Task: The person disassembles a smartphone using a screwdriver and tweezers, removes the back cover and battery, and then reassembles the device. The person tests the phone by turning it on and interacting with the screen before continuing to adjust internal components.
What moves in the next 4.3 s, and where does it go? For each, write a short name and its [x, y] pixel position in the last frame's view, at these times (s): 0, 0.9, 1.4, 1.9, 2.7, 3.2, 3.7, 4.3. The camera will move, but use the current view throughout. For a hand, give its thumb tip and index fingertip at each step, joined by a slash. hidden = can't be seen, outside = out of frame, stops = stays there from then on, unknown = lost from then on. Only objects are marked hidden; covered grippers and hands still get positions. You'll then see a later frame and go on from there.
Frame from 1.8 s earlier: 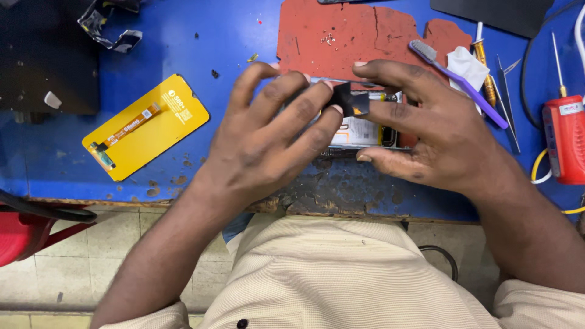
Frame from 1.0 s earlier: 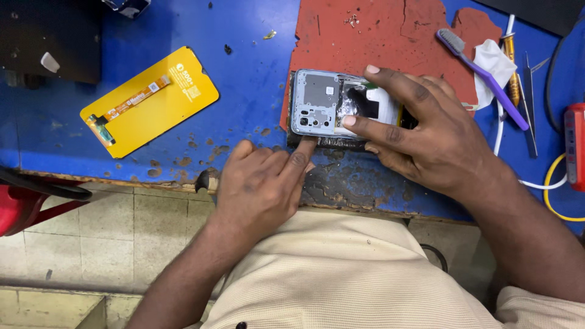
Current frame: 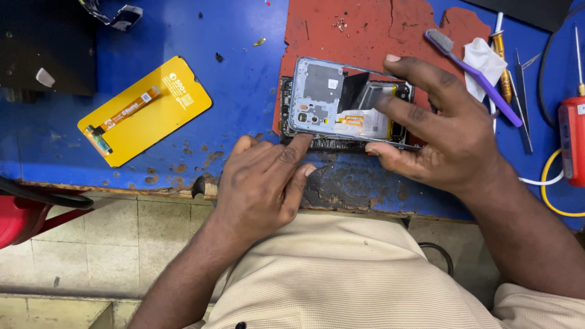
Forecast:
blue-framed smartphone: [352, 102] [348, 107] [346, 111] [345, 114] stops
left hand: [307, 167]/[310, 131] [297, 170]/[305, 138] [300, 172]/[308, 140] [301, 177]/[318, 144] [304, 181]/[322, 147] [305, 181]/[322, 146] [281, 154]/[283, 122] [303, 149]/[308, 89]
right hand: [371, 146]/[382, 103] [370, 153]/[341, 130] [367, 147]/[343, 132] [368, 152]/[346, 138] [366, 156]/[344, 142] [368, 154]/[348, 135] [369, 154]/[350, 133] [368, 160]/[377, 129]

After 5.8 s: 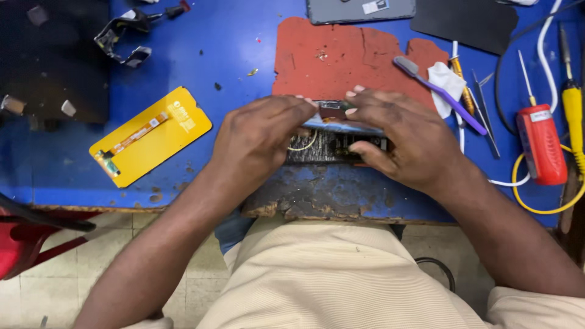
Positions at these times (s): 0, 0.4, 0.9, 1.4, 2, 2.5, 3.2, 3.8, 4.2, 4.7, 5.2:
blue-framed smartphone: [334, 121] [329, 111] [343, 97] [359, 118] [359, 110] [350, 133] [340, 137] [347, 132] [363, 155] [367, 157] [381, 134]
left hand: [293, 122]/[313, 105] [290, 119]/[317, 97] [319, 102]/[308, 63] [344, 109]/[350, 89] [323, 131]/[336, 114] [325, 143]/[335, 125] [303, 155]/[328, 122] [322, 137]/[332, 110] [336, 167]/[365, 130] [337, 155]/[370, 131] [352, 154]/[358, 123]
right hand: [350, 149]/[355, 113] [339, 123]/[340, 113] [363, 113]/[372, 87] [373, 128]/[399, 79] [389, 117]/[419, 76] [365, 135]/[370, 119] [350, 139]/[350, 126] [362, 145]/[376, 110] [366, 163]/[385, 138] [372, 173]/[395, 145] [430, 133]/[436, 110]

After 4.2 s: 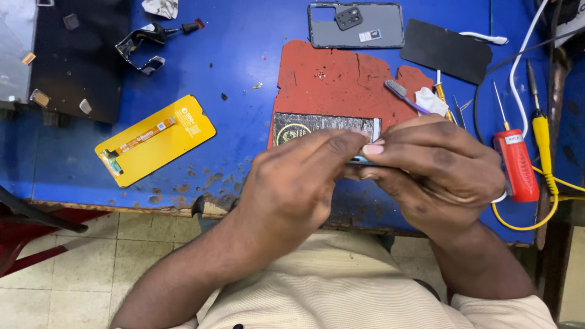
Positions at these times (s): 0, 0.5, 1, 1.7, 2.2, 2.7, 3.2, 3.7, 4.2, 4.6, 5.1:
blue-framed smartphone: [358, 160] [361, 163] [372, 143] [334, 156] [333, 153] [333, 157] [329, 157] [334, 152] [329, 131] [323, 115] [321, 112]
left hand: [333, 172]/[361, 136] [333, 161]/[365, 138] [347, 161]/[353, 133] [326, 168]/[322, 128] [314, 148]/[312, 126] [322, 151]/[319, 130] [322, 152]/[319, 131] [319, 144]/[319, 123] [278, 78]/[313, 76] [272, 100]/[348, 95] [268, 106]/[340, 92]
right hand: [360, 168]/[377, 144] [365, 178]/[385, 152] [415, 142]/[419, 124] [377, 155]/[385, 138] [346, 177]/[370, 123] [328, 183]/[351, 134] [330, 188]/[353, 133] [349, 191]/[359, 123] [358, 165]/[350, 140] [345, 166]/[341, 125] [335, 172]/[336, 144]

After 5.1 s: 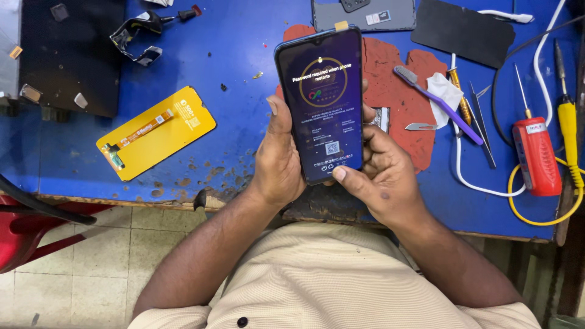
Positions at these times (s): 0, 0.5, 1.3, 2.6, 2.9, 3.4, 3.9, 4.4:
blue-framed smartphone: [322, 106] [314, 103] [309, 96] [368, 43] [349, 43] [373, 39] [354, 29] [354, 24]
left hand: [264, 100]/[342, 84] [258, 91]/[345, 84] [253, 86]/[336, 79] outside/[394, 15] [301, 1]/[377, 28] [337, 10]/[385, 13] outside/[382, 21] outside/[385, 17]
right hand: [337, 168]/[340, 139] [376, 154]/[367, 123] [327, 193]/[328, 168] [426, 91]/[449, 56] [423, 91]/[447, 58] [417, 97]/[439, 64] [395, 110]/[410, 78] [371, 125]/[368, 104]

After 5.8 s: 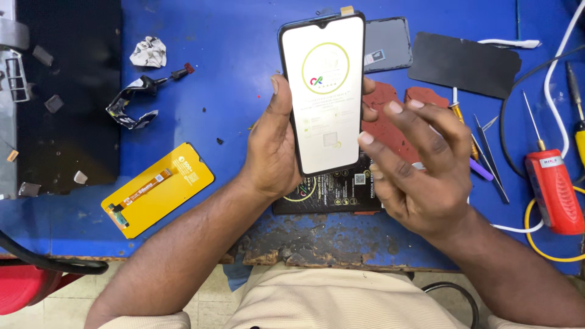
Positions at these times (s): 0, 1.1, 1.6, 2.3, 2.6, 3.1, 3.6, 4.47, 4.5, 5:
blue-framed smartphone: [324, 95] [340, 116] [356, 113] [333, 158] [343, 158] [342, 162] stops
gold-handled blade tool: [462, 123] [462, 123] [462, 123] [462, 123] [462, 123] [462, 123] [509, 70] [468, 55] [466, 55] [402, 37]
white cleaning wipe: [440, 118] [440, 118] [440, 118] [440, 118] [440, 118] [440, 118] [479, 85] [404, 94] stops
purple toothbrush: [477, 167] [477, 167] [477, 167] [477, 167] [477, 167] [477, 167] [438, 125] [396, 120] stops
left hand: [269, 75]/[347, 71] [328, 97]/[322, 72] [275, 98]/[301, 74] [334, 181]/[337, 131] [339, 194]/[348, 139] [336, 198]/[347, 139] [317, 61]/[318, 52] [338, 101]/[341, 89] [340, 103]/[343, 89] [379, 143]/[385, 105]
right hand: [372, 156]/[362, 136] [354, 163]/[354, 141] [397, 140]/[406, 122] [387, 173]/[385, 165] [462, 149]/[461, 142] [475, 130]/[474, 121] [504, 110]/[516, 75] [490, 70]/[489, 74] [488, 68]/[488, 77] [449, 86]/[486, 67]

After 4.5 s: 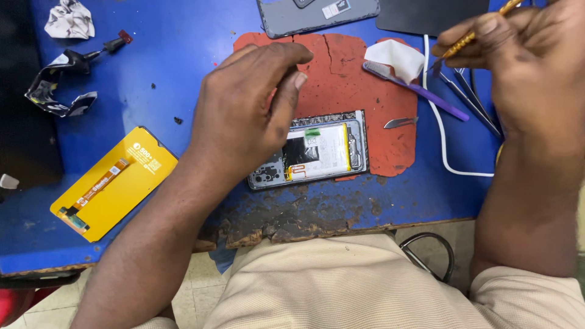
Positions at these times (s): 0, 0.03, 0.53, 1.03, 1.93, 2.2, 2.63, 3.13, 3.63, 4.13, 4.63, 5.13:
gold-handled blade tool: [475, 33] [475, 33] [436, 57] [365, 67] [384, 83] [394, 102] [393, 102] [397, 104] [394, 109] stops
left hand: [301, 76]/[302, 61] [302, 78]/[305, 61] [353, 121]/[357, 74] [61, 40]/[64, 29] [274, 119]/[285, 109] [318, 172]/[313, 150] stops
right hand: [479, 18]/[477, 23] [477, 16]/[476, 26] [435, 50]/[479, 19] [367, 69]/[408, 42] [387, 90]/[431, 64] [387, 115]/[425, 92] [381, 118]/[418, 91] [382, 119]/[421, 98] [381, 123]/[419, 104] [381, 123]/[417, 105] [383, 125]/[422, 107] [379, 127]/[414, 107]

